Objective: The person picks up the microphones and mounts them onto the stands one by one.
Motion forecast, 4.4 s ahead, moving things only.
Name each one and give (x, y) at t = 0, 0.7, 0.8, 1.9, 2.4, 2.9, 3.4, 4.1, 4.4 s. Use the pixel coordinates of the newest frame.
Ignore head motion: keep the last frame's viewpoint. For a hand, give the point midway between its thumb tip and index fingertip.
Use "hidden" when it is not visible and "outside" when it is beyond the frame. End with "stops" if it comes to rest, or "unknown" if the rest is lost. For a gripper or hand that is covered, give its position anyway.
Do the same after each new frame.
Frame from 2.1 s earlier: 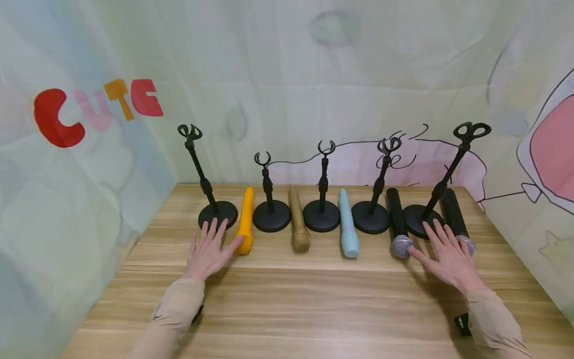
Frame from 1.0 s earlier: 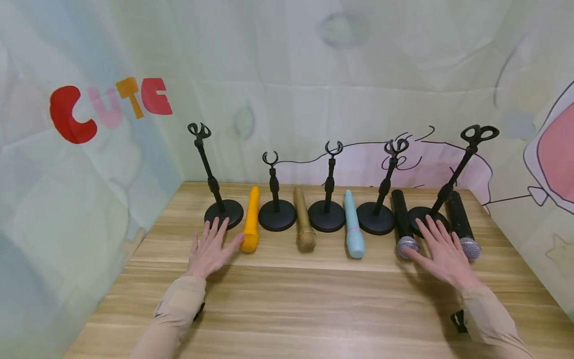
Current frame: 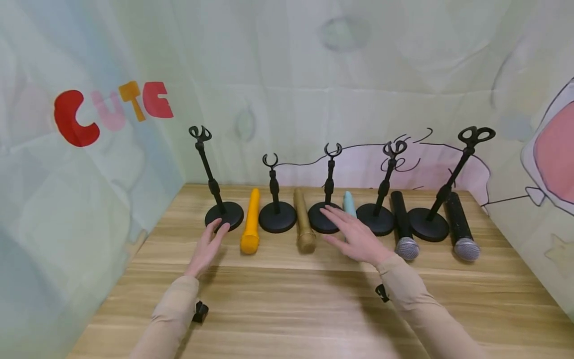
orange microphone: (252, 221) (252, 221) (252, 221) (252, 221) (252, 221) (268, 218) (295, 228) (318, 235) (322, 236)
left hand: (215, 220) (202, 218) (199, 218) (197, 218) (198, 217) (200, 216) (205, 209) (211, 199) (209, 197)
right hand: (311, 222) (253, 230) (246, 232) (238, 241) (240, 235) (255, 225) (289, 231) (320, 233) (326, 233)

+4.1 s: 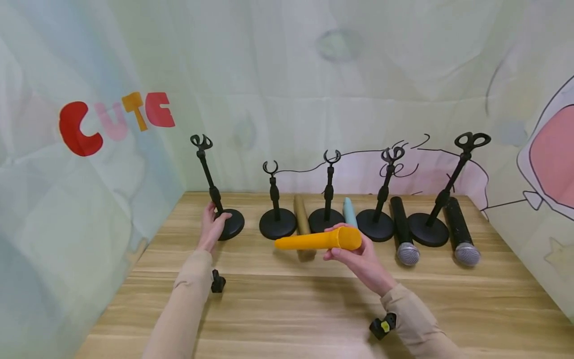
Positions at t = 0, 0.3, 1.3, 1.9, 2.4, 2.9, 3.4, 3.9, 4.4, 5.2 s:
orange microphone: (318, 240) (322, 242) (340, 251) (364, 251) (376, 252) (385, 245) (391, 221) (376, 183) (352, 171) (335, 177)
black microphone stand: (214, 193) (214, 193) (224, 210) (238, 227) (253, 238) (266, 243) (286, 248) (310, 250) (321, 249) (320, 250)
left hand: (212, 206) (210, 204) (221, 210) (232, 231) (247, 239) (262, 245) (280, 251) (303, 253) (310, 253) (310, 254)
right hand: (321, 239) (326, 238) (339, 234) (353, 226) (360, 223) (361, 233) (361, 214) (346, 170) (323, 153) (306, 171)

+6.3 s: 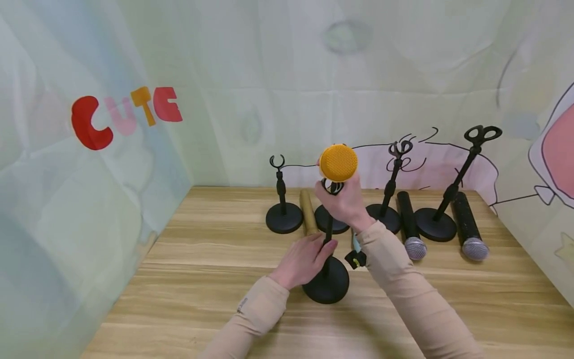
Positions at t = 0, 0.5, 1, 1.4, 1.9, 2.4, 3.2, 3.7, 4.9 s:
left hand: (320, 248) (311, 201) (316, 186) stops

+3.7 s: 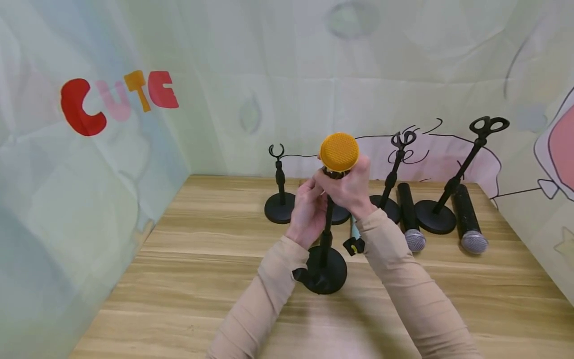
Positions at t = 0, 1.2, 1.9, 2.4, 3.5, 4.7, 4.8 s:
orange microphone: (339, 153) (341, 156) (344, 156) (343, 154) (337, 164) stops
left hand: (317, 175) (316, 178) (317, 175) (321, 174) (315, 174) (315, 219) (318, 226)
right hand: (310, 161) (311, 160) (313, 160) (312, 160) (304, 168) stops

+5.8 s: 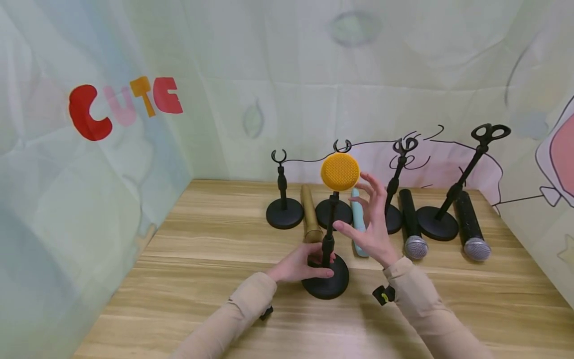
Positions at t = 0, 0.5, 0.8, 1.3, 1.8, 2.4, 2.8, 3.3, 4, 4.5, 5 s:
right hand: (340, 196) (319, 224) (309, 234) (312, 243) stops

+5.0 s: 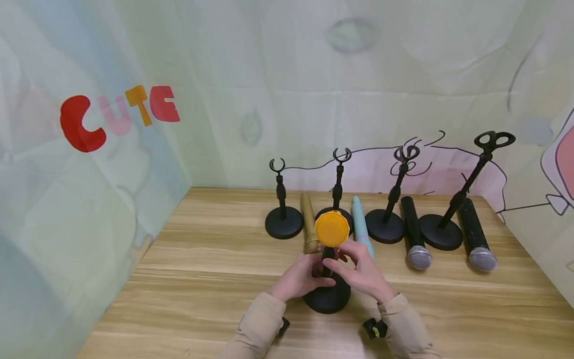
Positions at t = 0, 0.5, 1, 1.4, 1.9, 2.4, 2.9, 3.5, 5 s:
orange microphone: (332, 228) (332, 228) (332, 228) (332, 228) (332, 228) (332, 228) (332, 228) (331, 232) (209, 184)
black microphone stand: (328, 263) (329, 263) (328, 263) (328, 263) (328, 263) (328, 263) (328, 263) (328, 266) (230, 222)
left hand: (324, 270) (325, 273) (324, 273) (322, 278) (323, 276) (323, 272) (322, 278) (321, 282) (234, 232)
right hand: (314, 258) (314, 254) (313, 256) (313, 255) (312, 255) (312, 254) (315, 257) (327, 248) (324, 249)

